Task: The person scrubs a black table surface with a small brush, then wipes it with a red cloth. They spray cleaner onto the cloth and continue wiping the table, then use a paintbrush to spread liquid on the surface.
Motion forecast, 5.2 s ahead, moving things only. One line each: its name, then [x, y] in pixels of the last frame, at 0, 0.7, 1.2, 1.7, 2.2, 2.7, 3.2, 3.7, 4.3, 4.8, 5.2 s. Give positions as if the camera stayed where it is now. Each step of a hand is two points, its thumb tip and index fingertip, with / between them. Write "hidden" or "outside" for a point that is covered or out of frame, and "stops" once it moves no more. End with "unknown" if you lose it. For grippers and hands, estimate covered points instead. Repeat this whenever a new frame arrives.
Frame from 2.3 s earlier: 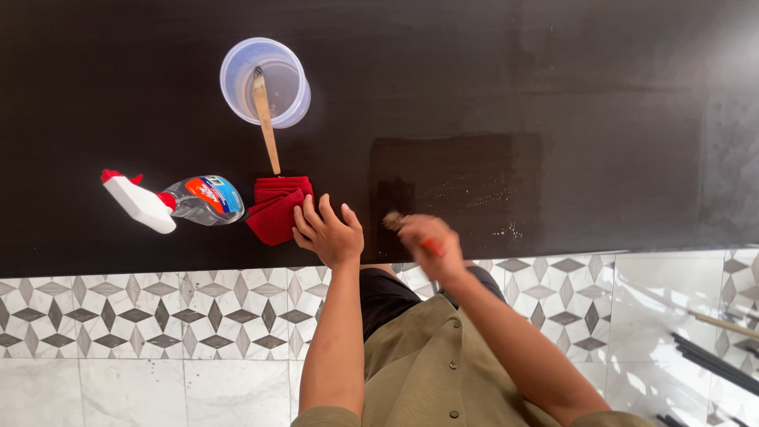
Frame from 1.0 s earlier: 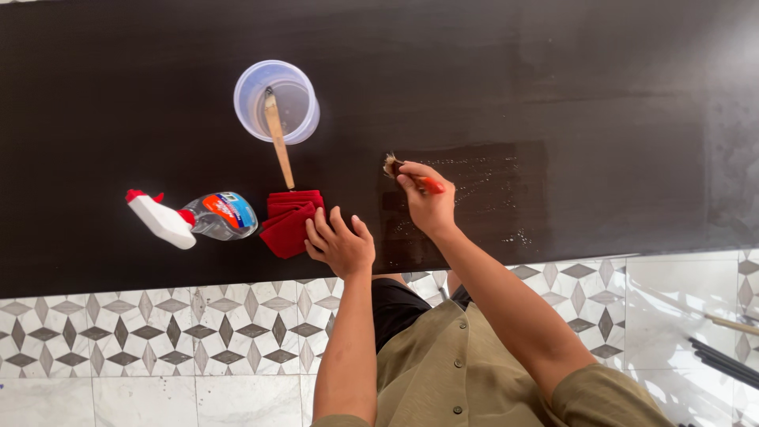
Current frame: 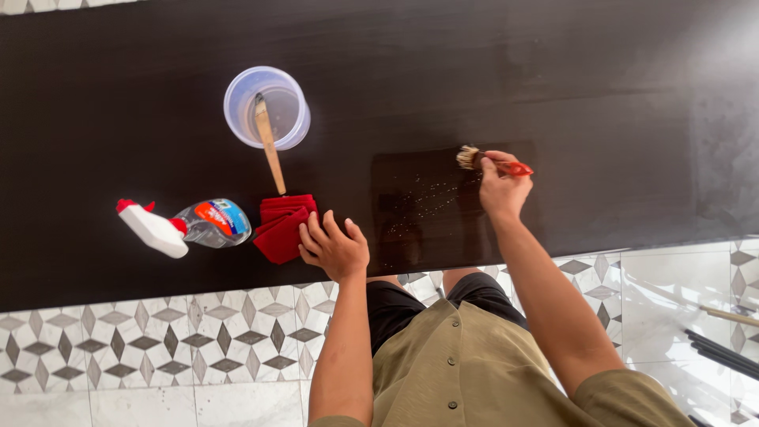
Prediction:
small red-handled brush: [493, 163] [551, 230] [545, 235] [483, 246] [476, 262] [512, 212] [514, 225] [522, 215] [515, 211] [521, 203] [488, 217]
left hand: [346, 222]/[329, 213] [348, 218]/[330, 209] [350, 215]/[333, 205] [465, 288]/[454, 264] [477, 312]/[481, 293] [457, 309]/[455, 280] [389, 267]/[382, 250] [343, 211]/[310, 202] stops
right hand: [485, 159]/[488, 154] [544, 226]/[545, 222] [537, 234]/[539, 226] [477, 252]/[466, 240] [467, 263]/[453, 249] [506, 216]/[496, 203] [503, 224]/[501, 213] [513, 216]/[509, 206] [504, 213]/[499, 203] [508, 198]/[504, 190] [486, 222]/[473, 212]

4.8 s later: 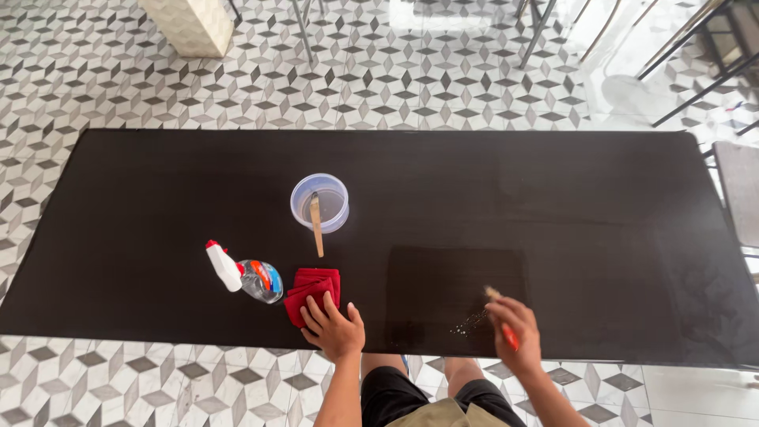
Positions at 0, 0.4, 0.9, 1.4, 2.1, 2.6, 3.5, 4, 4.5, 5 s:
small red-handled brush: [503, 319] [476, 332] [488, 329] [493, 317] [503, 289] [460, 295] [461, 309] [461, 306] [472, 296] [483, 299]
right hand: [492, 313]/[488, 304] [474, 336]/[463, 323] [481, 332]/[476, 320] [491, 327]/[482, 309] [493, 288]/[488, 279] [454, 292]/[453, 284] [462, 319]/[449, 307] [460, 313]/[449, 301] [472, 304]/[461, 288] [477, 294]/[477, 290]

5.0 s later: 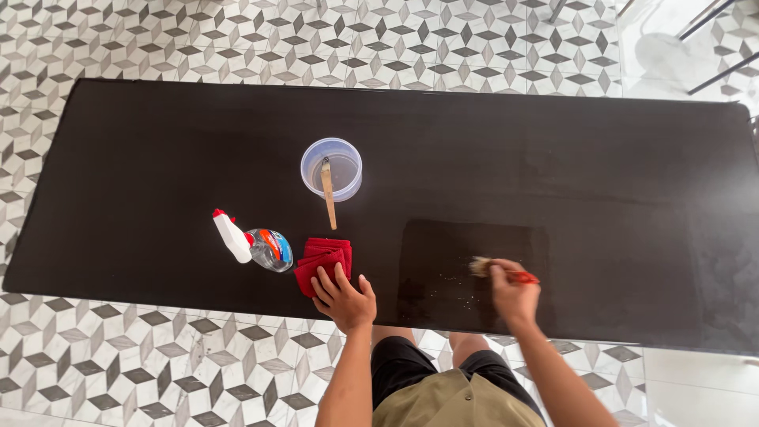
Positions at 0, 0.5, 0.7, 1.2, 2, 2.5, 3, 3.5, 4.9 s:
small red-handled brush: [503, 272] [474, 276] [470, 236] [383, 172] [340, 178] stops
red cloth: [324, 264] [324, 264] [324, 264] [324, 264] [324, 264] [315, 266] [340, 286] [436, 351] [379, 281]
left hand: [361, 278]/[336, 264] [360, 278]/[335, 264] [360, 276]/[336, 262] [360, 282]/[337, 268] [358, 282]/[332, 269] [342, 277]/[319, 263] [329, 302]/[318, 290] [416, 377]/[419, 359] [387, 310]/[384, 271]
right hand: [495, 266]/[495, 262] [462, 276]/[459, 267] [457, 236]/[458, 223] [379, 173]/[378, 162] [405, 244]/[408, 228] [504, 351]/[509, 334] [472, 346]/[469, 332] [466, 331]/[432, 330] [416, 276]/[391, 276]

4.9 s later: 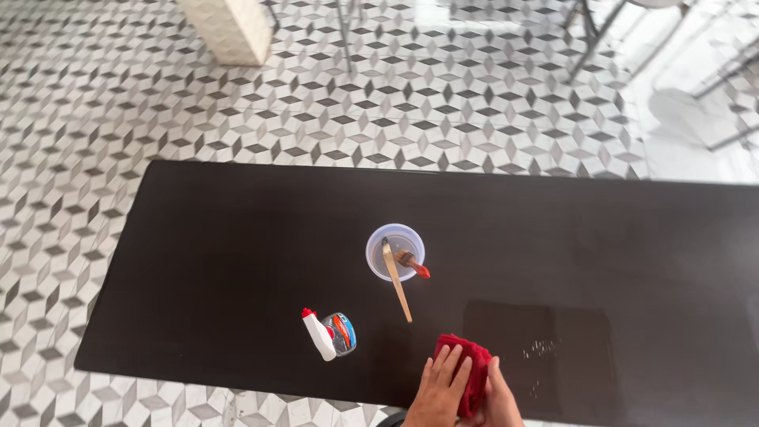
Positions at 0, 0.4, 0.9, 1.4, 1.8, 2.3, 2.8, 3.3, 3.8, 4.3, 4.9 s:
red cloth: [464, 370] [480, 386] [529, 405] [529, 338] [496, 323] [494, 366] [509, 410] [607, 410] [611, 338] [488, 318] [577, 353]
left hand: [472, 400]/[466, 358] [462, 407]/[458, 367] [417, 391]/[410, 354] [416, 389]/[407, 343] [417, 391]/[408, 344] [418, 390]/[408, 344] [415, 386]/[403, 340] [420, 363]/[404, 339] [426, 360]/[409, 338] stops
right hand: [495, 359]/[464, 354] [491, 384]/[488, 372] [527, 406]/[536, 392] [528, 357]/[539, 327] [489, 340]/[483, 306] [486, 392]/[475, 354] outside/[492, 397] outside/[595, 391] [602, 358]/[602, 325] [476, 336]/[479, 304] [561, 368]/[574, 343]

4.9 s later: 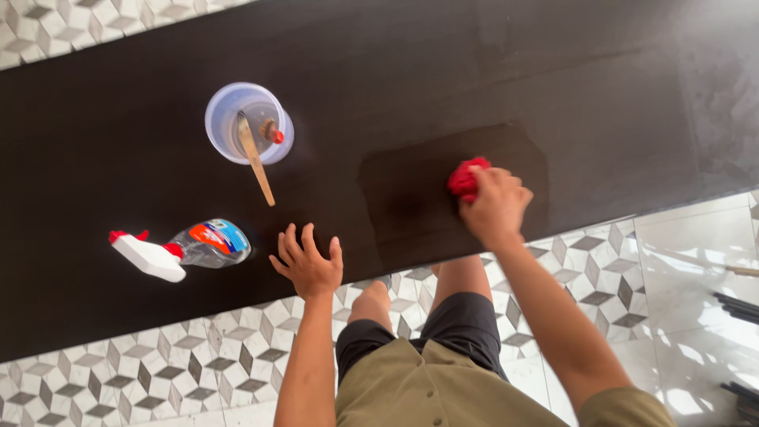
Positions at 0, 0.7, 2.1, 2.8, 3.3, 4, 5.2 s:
red cloth: [472, 179] [495, 183] [488, 199] [491, 193] [491, 189] [481, 194] [396, 214]
right hand: [467, 201]/[474, 171] [475, 202]/[504, 164] [471, 218]/[495, 182] [488, 201]/[508, 173] [490, 201]/[503, 166] [461, 215]/[485, 174] [401, 242]/[373, 213]

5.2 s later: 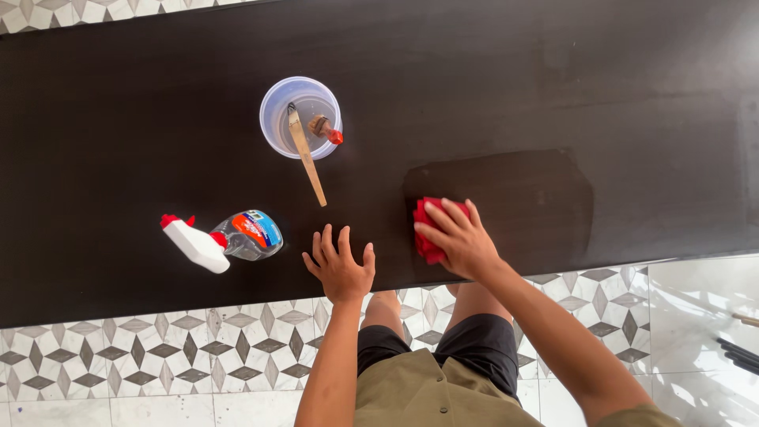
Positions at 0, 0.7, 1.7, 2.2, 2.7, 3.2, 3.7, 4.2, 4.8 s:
red cloth: [439, 229] [548, 171] [483, 262] [451, 280] [453, 279] [445, 267] [421, 193] [541, 173] [476, 272]
right hand: [440, 257]/[417, 225] [532, 186]/[546, 159] [459, 282]/[478, 250] [451, 308]/[435, 276] [456, 304]/[430, 267] [453, 294]/[427, 253] [422, 220]/[405, 179] [535, 193]/[543, 158] [463, 291]/[474, 255]

